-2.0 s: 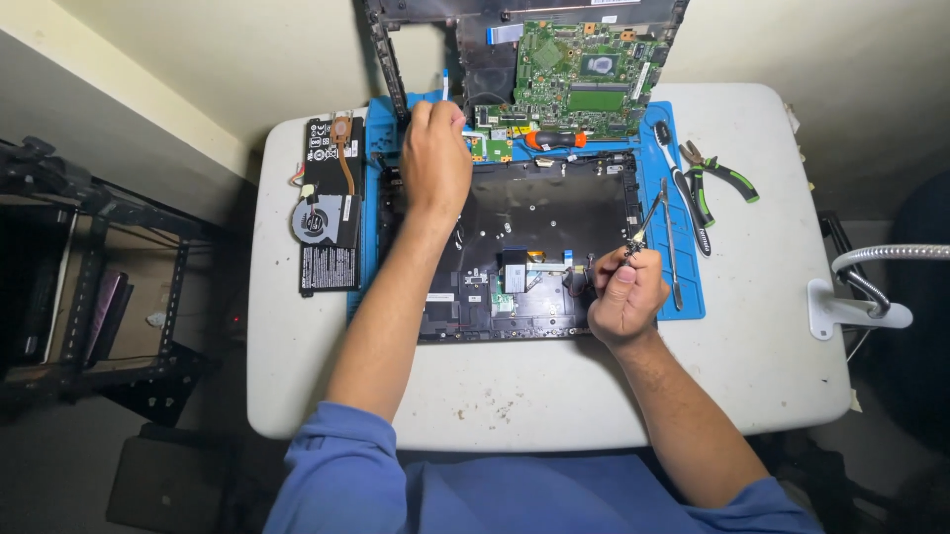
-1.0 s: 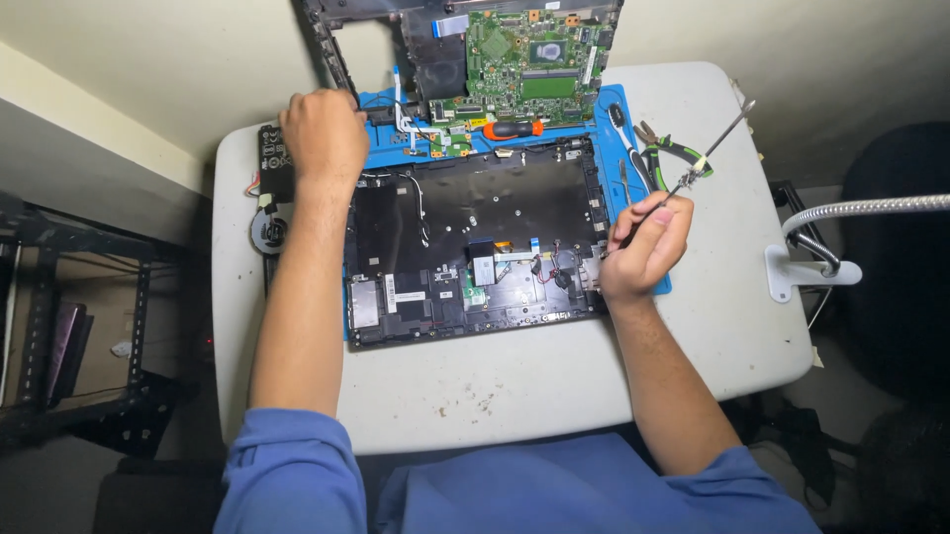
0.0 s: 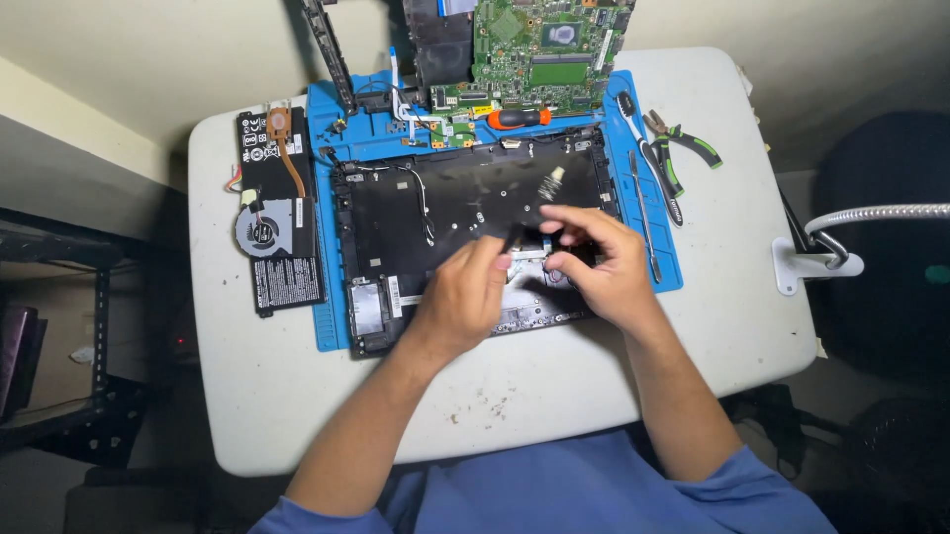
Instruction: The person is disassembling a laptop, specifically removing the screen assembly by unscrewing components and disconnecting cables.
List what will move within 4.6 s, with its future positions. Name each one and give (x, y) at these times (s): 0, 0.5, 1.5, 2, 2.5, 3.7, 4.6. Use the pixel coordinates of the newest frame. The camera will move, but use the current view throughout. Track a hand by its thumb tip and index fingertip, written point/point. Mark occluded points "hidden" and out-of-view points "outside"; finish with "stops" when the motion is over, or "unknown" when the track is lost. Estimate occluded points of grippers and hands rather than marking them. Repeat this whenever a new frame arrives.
black-handled long screwdriver: (540, 200) (424, 150) (360, 135) (366, 135) (352, 142) (287, 374) (287, 359)
left hand: (504, 257)/(510, 254) (413, 224)/(430, 235) (366, 217)/(382, 220) (371, 217)/(386, 218) (363, 214)/(381, 213) (320, 412)/(324, 402) (318, 390)/(317, 380)
right hand: (538, 262)/(544, 215) (576, 289)/(586, 262) (635, 108)/(637, 102) (621, 106)/(619, 108) (612, 106)/(623, 97) (592, 179)/(620, 210) (518, 335)/(512, 313)

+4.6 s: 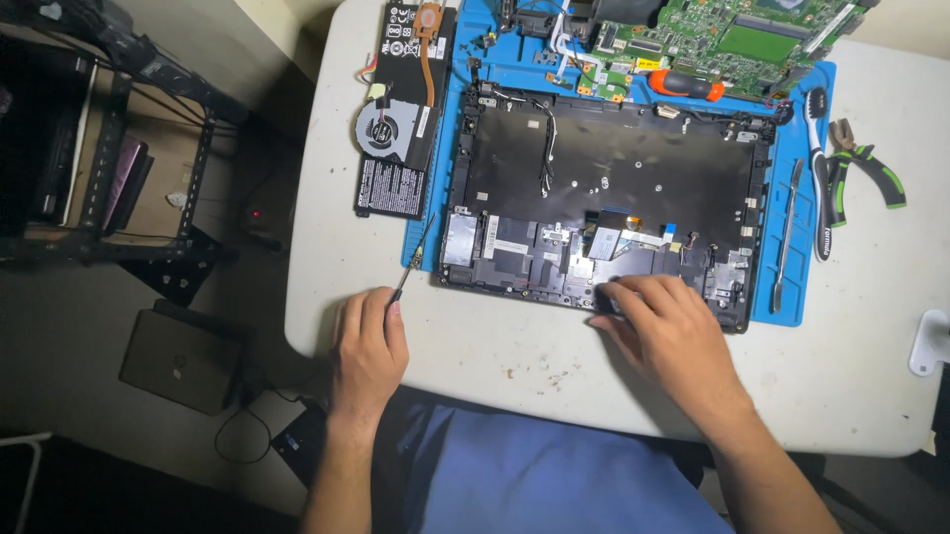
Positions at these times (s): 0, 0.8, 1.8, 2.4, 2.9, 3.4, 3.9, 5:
black-handled long screwdriver: (411, 264) (464, 292) stops
black laptop keyboard deck: (606, 202) (605, 205) (618, 207) (633, 200) (649, 134) (665, 62) (672, 20) (652, 102)
left hand: (394, 302)/(394, 291) (475, 297)/(443, 265) (538, 278)/(559, 275) (559, 254)/(578, 250) (594, 151)/(581, 142) (512, 35)/outside outside (513, 89)/(463, 51)
right hand: (604, 315)/(606, 290) (609, 306)/(611, 306) (620, 317)/(632, 324) (566, 309)/(600, 261) (808, 199)/(889, 164) (888, 80)/(881, 52) (914, 26)/(882, 70) (879, 121)/(848, 114)

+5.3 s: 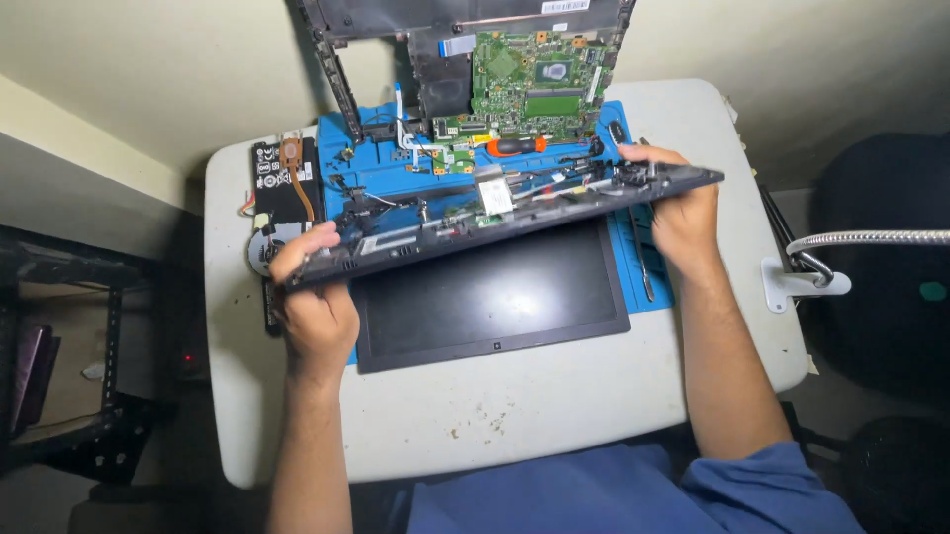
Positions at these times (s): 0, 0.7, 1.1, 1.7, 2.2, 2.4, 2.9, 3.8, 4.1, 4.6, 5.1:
black laptop keyboard deck: (490, 215) (481, 167) (479, 138) (482, 187) (487, 257) (490, 261) (489, 267) (478, 259) stops
small black plastic piece: hidden hidden hidden hidden hidden hidden (525, 177) (553, 287) (574, 304) (527, 325) (536, 326)
left hand: (328, 239)/(327, 238) (312, 193)/(286, 185) (300, 152)/(284, 139) (315, 204)/(307, 202) (354, 317)/(362, 327) (338, 342)/(376, 338) (339, 363)/(377, 341) (359, 335)/(379, 343) stops
right hand: (647, 150)/(625, 150) (606, 150)/(616, 147) (613, 132)/(624, 125) (652, 182)/(615, 165) (630, 231)/(608, 216) (634, 244)/(606, 223) (543, 174)/(510, 152) (572, 277)/(552, 264) (567, 302)/(559, 296) (525, 343)/(524, 319) (537, 354)/(534, 326)

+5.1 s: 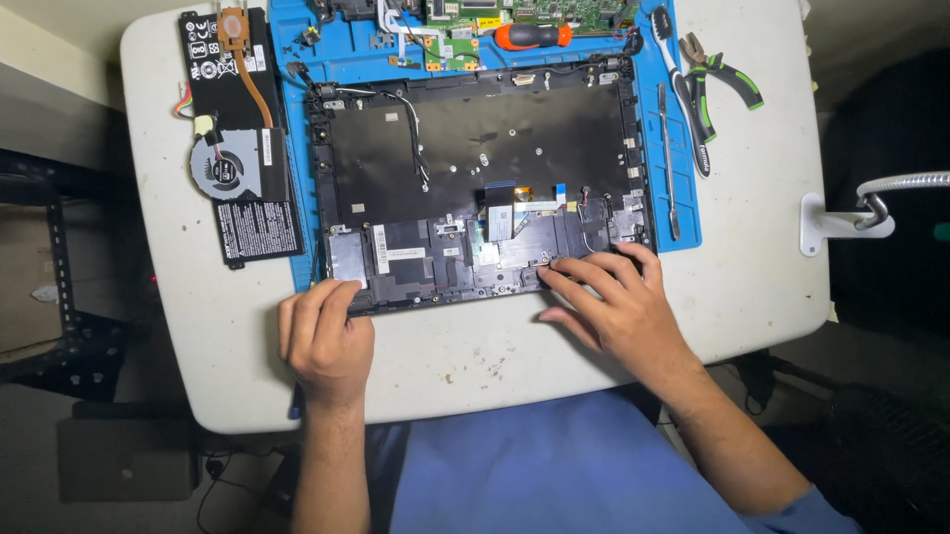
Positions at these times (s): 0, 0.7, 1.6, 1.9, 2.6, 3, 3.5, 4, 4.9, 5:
small black plastic piece: (543, 273) (564, 256) (563, 265) hidden hidden hidden hidden hidden hidden hidden
left hand: (338, 279)/(358, 287) (337, 279)/(357, 290) (337, 276)/(360, 286) (339, 278)/(361, 286) (338, 278)/(340, 278) stops
right hand: (542, 305)/(541, 273) (578, 253)/(579, 242) (558, 261)/(560, 263) (545, 300)/(549, 283) (673, 102)/(671, 90) (610, 51)/(599, 48) (554, 81)/(562, 69) (557, 60)/(575, 53) (651, 49)/(649, 47) (654, 53)/(651, 53)

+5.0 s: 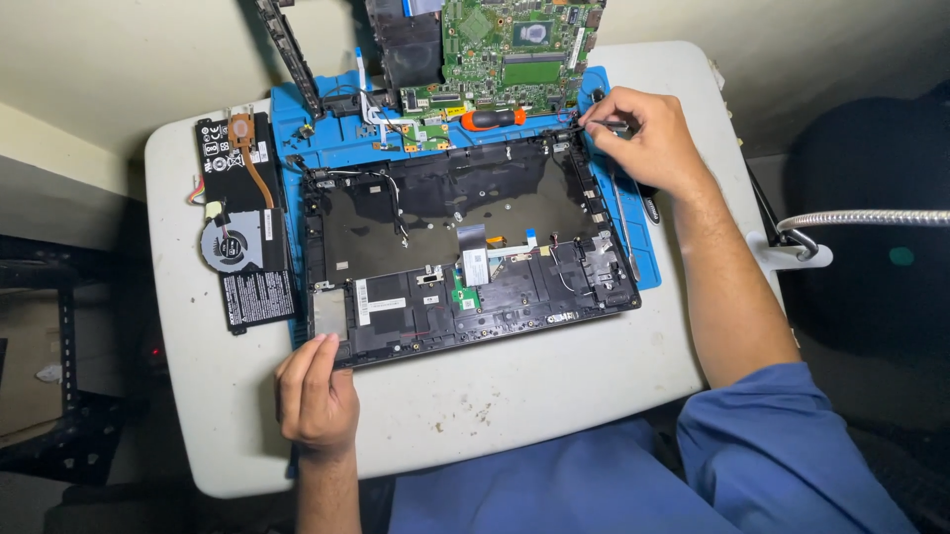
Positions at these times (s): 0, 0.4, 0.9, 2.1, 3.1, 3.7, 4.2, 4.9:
black laptop keyboard deck: (463, 248) (464, 249) (469, 242) (448, 139) (451, 143) (454, 125) (468, 167) (481, 270)
left hand: (329, 341)/(332, 336) (327, 339)/(332, 335) (307, 322)/(303, 303) (258, 166)/(234, 150) (251, 168)/(215, 149) (209, 135)/(207, 115) (248, 214)/(243, 194) (334, 370)/(341, 371)
right hand: (594, 128)/(592, 127) (620, 133)/(594, 118) (597, 165)/(590, 149) (588, 133)/(583, 140) (593, 156)/(589, 156) (592, 139)/(591, 144) (605, 145)/(593, 143) (622, 200)/(594, 181)

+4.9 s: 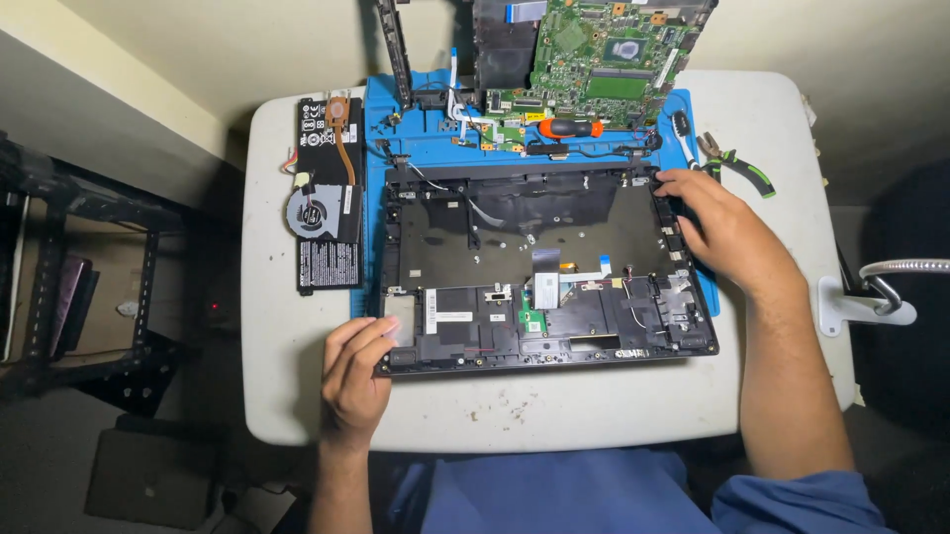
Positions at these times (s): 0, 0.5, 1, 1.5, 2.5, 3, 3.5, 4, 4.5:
black laptop keyboard deck: (537, 267) (530, 278) (531, 291) (531, 295) (521, 290) (529, 290) stops
white antenna wire: (463, 199) (463, 199) (447, 212) (414, 183) (411, 196) (424, 199) stops
left hand: (387, 337)/(394, 339) (372, 361)/(398, 361) (395, 377)/(407, 385) (396, 381)/(407, 388) (387, 383)/(402, 393) (385, 378)/(404, 378) stops
right hand: (687, 221)/(662, 198) (679, 229)/(656, 203) (509, 205)/(511, 198) (413, 209)/(429, 199) (457, 206)/(445, 194) (474, 212)/(469, 204) (462, 216)/(468, 199) (443, 223)/(433, 226) (444, 215)/(435, 211)

